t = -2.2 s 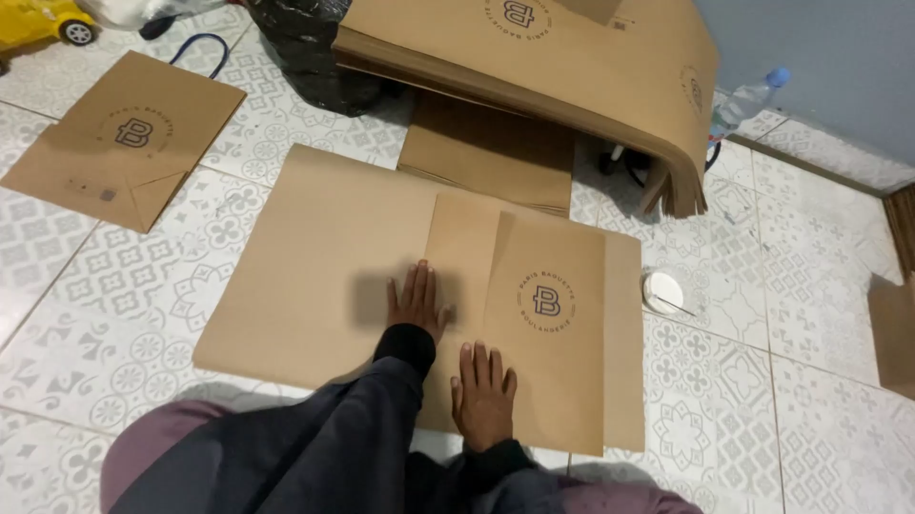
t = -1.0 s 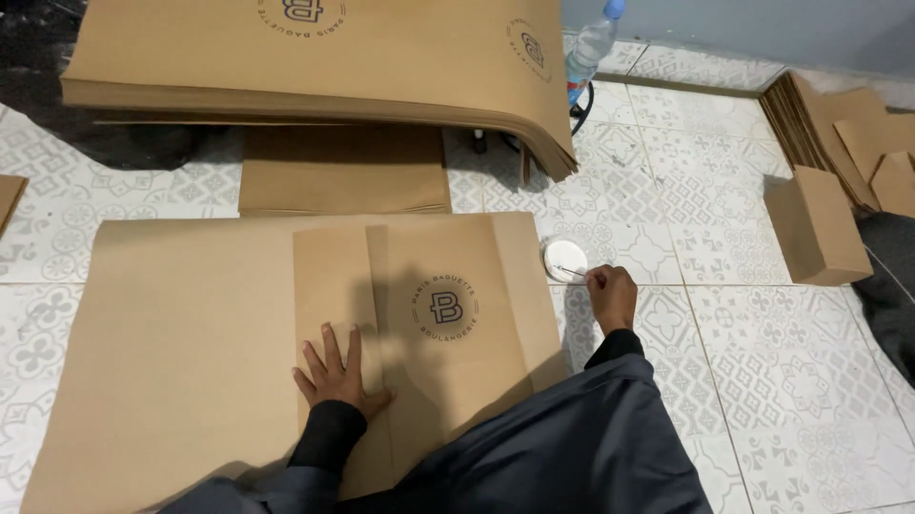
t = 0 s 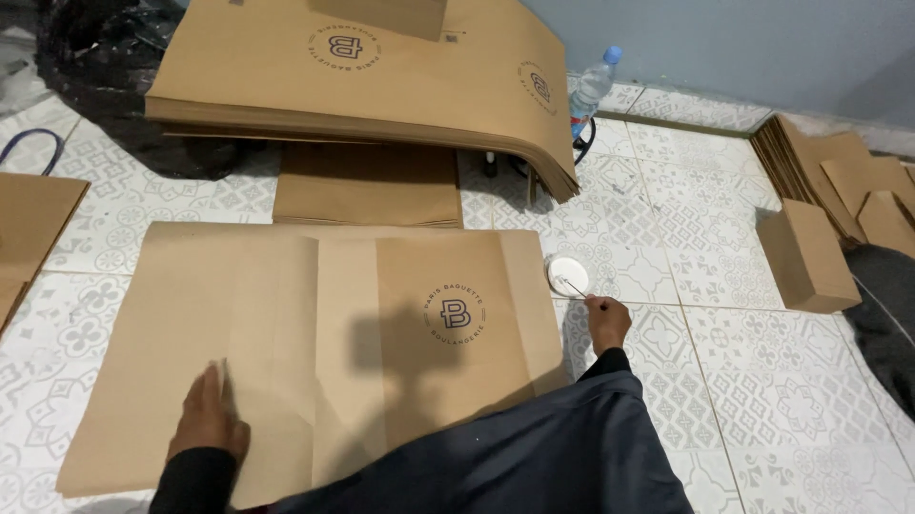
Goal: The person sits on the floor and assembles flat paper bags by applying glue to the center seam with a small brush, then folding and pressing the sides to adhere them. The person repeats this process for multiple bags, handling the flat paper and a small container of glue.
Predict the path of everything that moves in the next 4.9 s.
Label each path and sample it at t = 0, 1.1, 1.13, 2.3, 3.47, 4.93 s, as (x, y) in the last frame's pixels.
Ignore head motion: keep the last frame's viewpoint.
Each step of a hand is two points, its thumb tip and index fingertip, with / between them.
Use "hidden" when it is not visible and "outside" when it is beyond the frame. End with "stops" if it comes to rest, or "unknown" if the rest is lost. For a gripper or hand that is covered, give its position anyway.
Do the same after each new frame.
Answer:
flat brown paper bag with logo: (397, 357) (374, 348) (374, 347) (380, 344) (376, 348) (385, 350)
small thin glue brush: (578, 290) (403, 249) (394, 247) (366, 254) (365, 279) (369, 319)
left hand: (234, 429)/(214, 364) (386, 468)/(395, 428) (390, 468)/(395, 426) (407, 449)/(399, 422) (387, 453)/(378, 425) (392, 463)/(408, 435)
right hand: (590, 300)/(583, 311) (429, 261)/(428, 258) (424, 259)/(422, 257) (404, 252)/(396, 255) (402, 273)/(397, 278) (410, 314)/(401, 313)

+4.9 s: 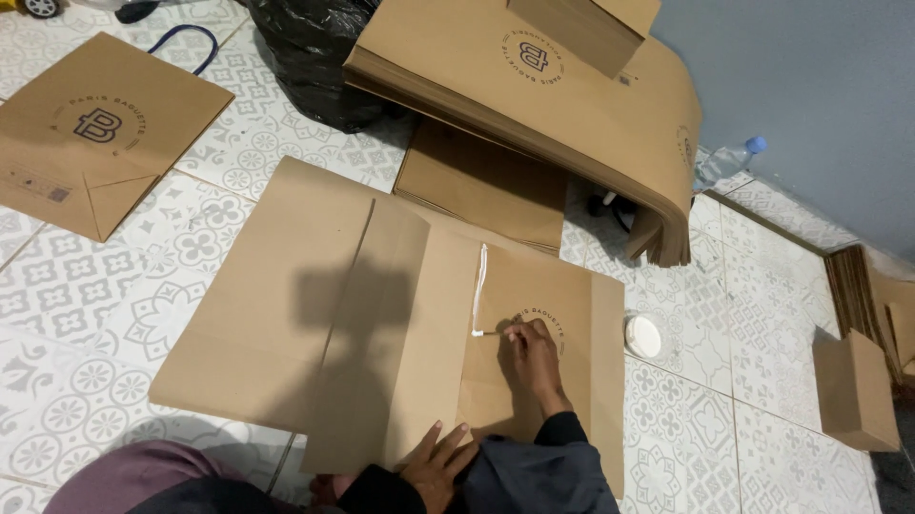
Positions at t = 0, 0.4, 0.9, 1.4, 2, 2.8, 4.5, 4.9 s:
small thin glue brush: (493, 333) (503, 292) (497, 302) (492, 348) (494, 318) (489, 367) (662, 348) (661, 353)
left hand: (459, 473)/(483, 451) (456, 450)/(470, 422) (456, 450)/(471, 419) (456, 470)/(471, 419) stops
right hand: (515, 335)/(506, 331) (527, 298)/(518, 295) (519, 305)/(509, 302) (515, 353)/(505, 347) (515, 325)/(506, 321) (507, 374)/(498, 382) (671, 359)/(666, 359) (674, 366)/(666, 362)

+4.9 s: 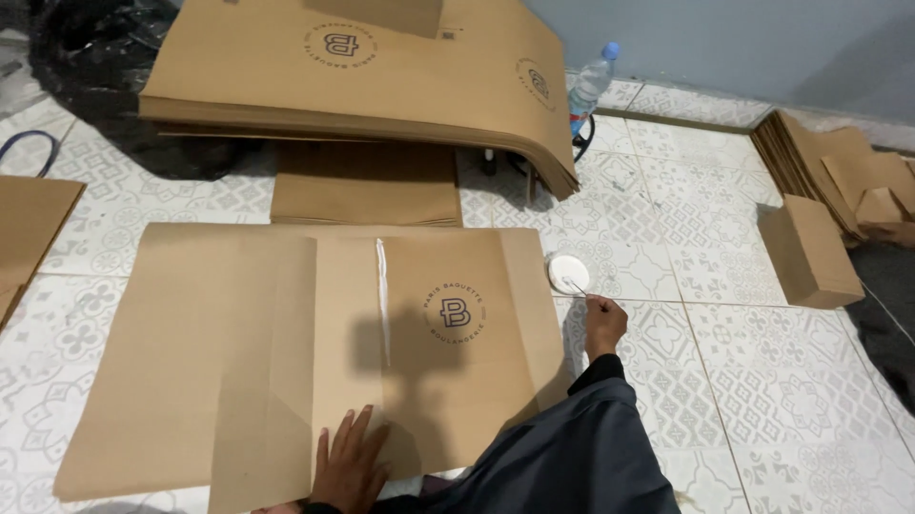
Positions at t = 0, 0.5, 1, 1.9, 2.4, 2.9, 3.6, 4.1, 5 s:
flat brown paper bag with logo: (397, 354) (395, 355) (393, 359) (384, 362) stops
small thin glue brush: (579, 290) (571, 287) (580, 287) (391, 342) (388, 340) (391, 364) (396, 375) (395, 371) (397, 411)
right hand: (594, 298)/(587, 297) (587, 293)/(577, 294) (588, 294)/(591, 294) (406, 337)/(400, 343) (404, 336)/(398, 341) (407, 358)/(402, 364) (414, 369)/(408, 374) (413, 371)/(405, 372) (419, 412)/(416, 409)

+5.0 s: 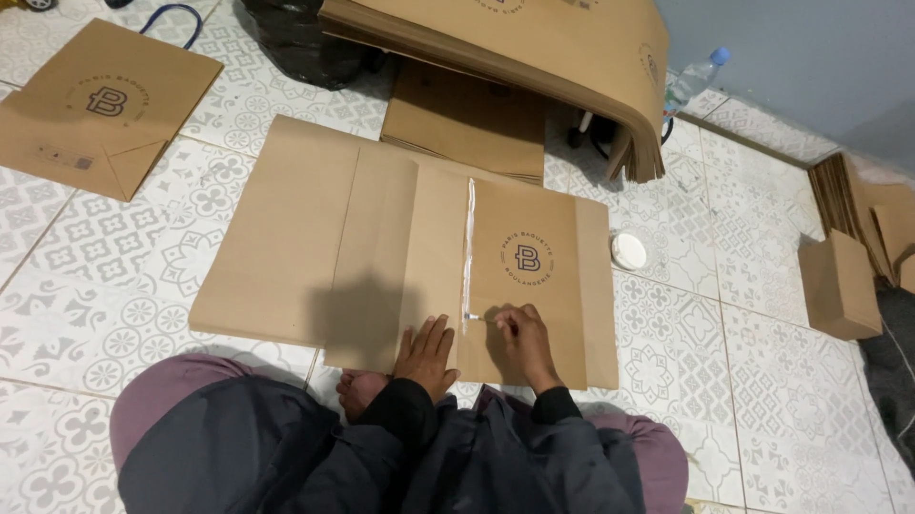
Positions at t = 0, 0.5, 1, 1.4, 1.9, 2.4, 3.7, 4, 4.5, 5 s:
small thin glue brush: (483, 318) (481, 334) (482, 340) (468, 345) (464, 353) (465, 365) (473, 361) (475, 357) (476, 353) (473, 294)
right hand: (502, 323)/(500, 320) (498, 331)/(498, 333) (502, 353)/(498, 347) (483, 360)/(480, 355) (474, 370)/(472, 368) (473, 381)/(471, 382) (496, 369)/(490, 365) (497, 356)/(494, 359) (496, 359)/(490, 356) (494, 293)/(502, 293)

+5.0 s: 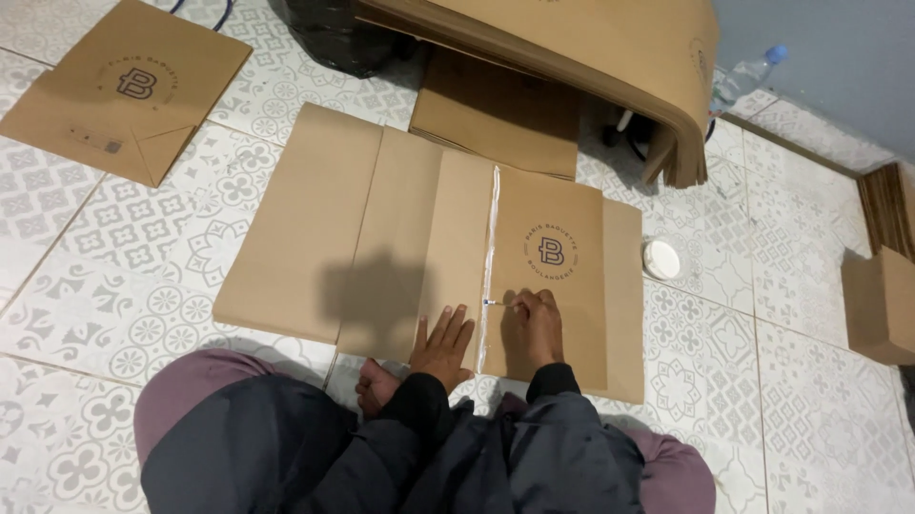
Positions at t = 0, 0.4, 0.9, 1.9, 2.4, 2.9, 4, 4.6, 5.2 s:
flat brown paper bag with logo: (490, 270) (490, 268) (491, 268) (493, 269) (499, 274) (515, 279) (529, 274) stops
small thin glue brush: (502, 303) (503, 262) (505, 251) (626, 246) (659, 274) (676, 271) stops
left hand: (472, 372)/(472, 322) (471, 372)/(471, 322) (470, 376)/(471, 320) (462, 372)/(463, 312) (381, 296)/(344, 264) (400, 286)/(403, 278) (478, 335)/(462, 291) (486, 347)/(473, 295) (486, 364)/(478, 298)
right hand: (520, 300)/(529, 301) (525, 262)/(524, 261) (533, 252)/(517, 251) (631, 257)/(632, 249) (678, 278)/(679, 279) (551, 303)/(543, 289) (513, 319)/(517, 293) stops

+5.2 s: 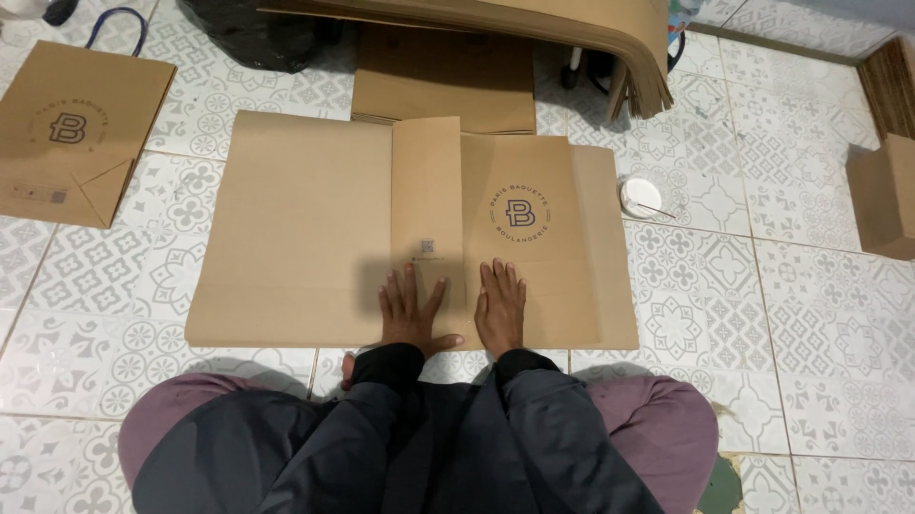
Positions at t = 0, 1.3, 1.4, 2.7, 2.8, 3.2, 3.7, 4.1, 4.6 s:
left hand: (463, 342)/(443, 279) (461, 341)/(440, 279) (460, 341)/(440, 279) (457, 333)/(424, 278) (451, 311)/(419, 273) (429, 236)/(412, 200) (424, 220)/(405, 186) (422, 195)/(400, 161) (415, 168)/(396, 133)
right hand: (483, 292)/(483, 265) (460, 324)/(481, 267) (461, 329)/(480, 267) (437, 269)/(444, 237) stops

